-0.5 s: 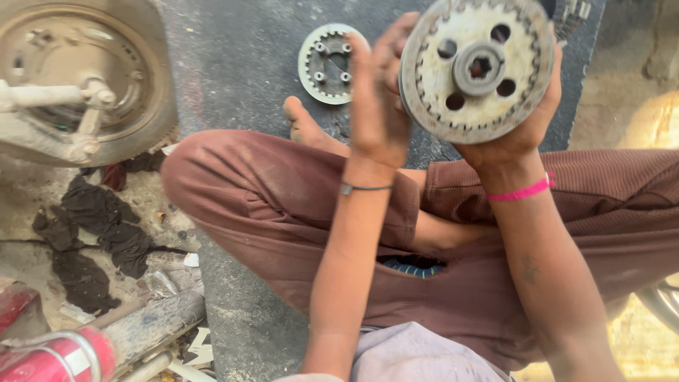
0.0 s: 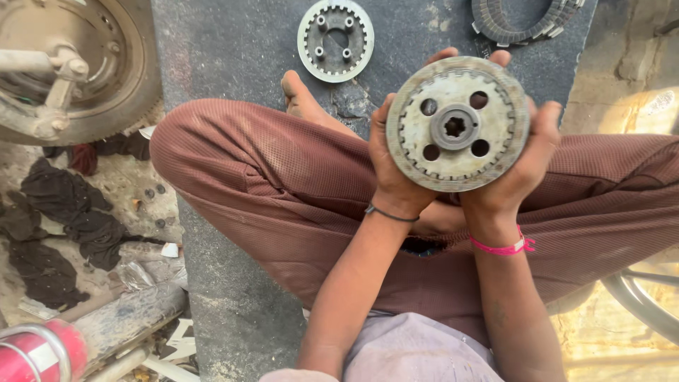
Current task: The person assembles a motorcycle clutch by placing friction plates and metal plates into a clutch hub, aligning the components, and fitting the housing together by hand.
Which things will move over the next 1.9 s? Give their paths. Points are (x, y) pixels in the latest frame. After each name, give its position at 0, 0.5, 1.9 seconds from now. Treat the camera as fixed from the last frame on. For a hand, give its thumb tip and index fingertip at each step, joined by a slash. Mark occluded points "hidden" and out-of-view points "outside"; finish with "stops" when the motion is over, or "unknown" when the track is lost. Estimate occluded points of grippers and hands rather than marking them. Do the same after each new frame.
round metal clutch hub with stacked plates: (457, 125) (476, 141) (486, 160)
left hand: (385, 96)/(449, 71) (411, 109)/(477, 83) (420, 128)/(475, 109)
right hand: (557, 110)/(492, 92) (452, 225)/(641, 146) (434, 218)/(609, 156)

